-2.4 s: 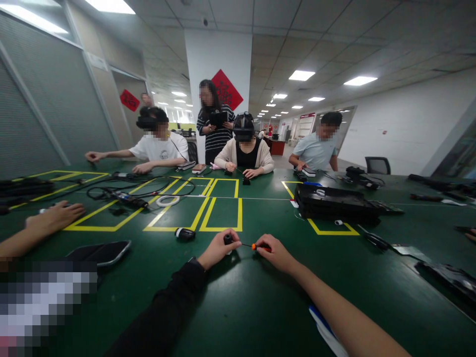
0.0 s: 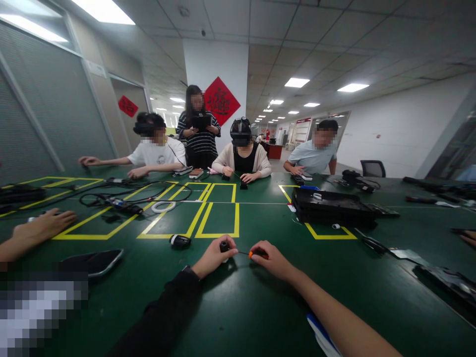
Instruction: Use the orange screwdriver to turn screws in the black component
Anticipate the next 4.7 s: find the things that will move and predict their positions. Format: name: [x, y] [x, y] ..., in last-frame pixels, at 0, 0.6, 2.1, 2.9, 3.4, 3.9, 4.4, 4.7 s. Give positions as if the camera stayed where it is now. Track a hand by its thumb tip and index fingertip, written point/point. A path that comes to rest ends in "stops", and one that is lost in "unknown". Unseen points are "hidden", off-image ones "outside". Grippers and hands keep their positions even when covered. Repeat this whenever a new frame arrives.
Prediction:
right hand: [255, 257]/[252, 253] [257, 248]/[262, 226] [255, 256]/[253, 252] stops

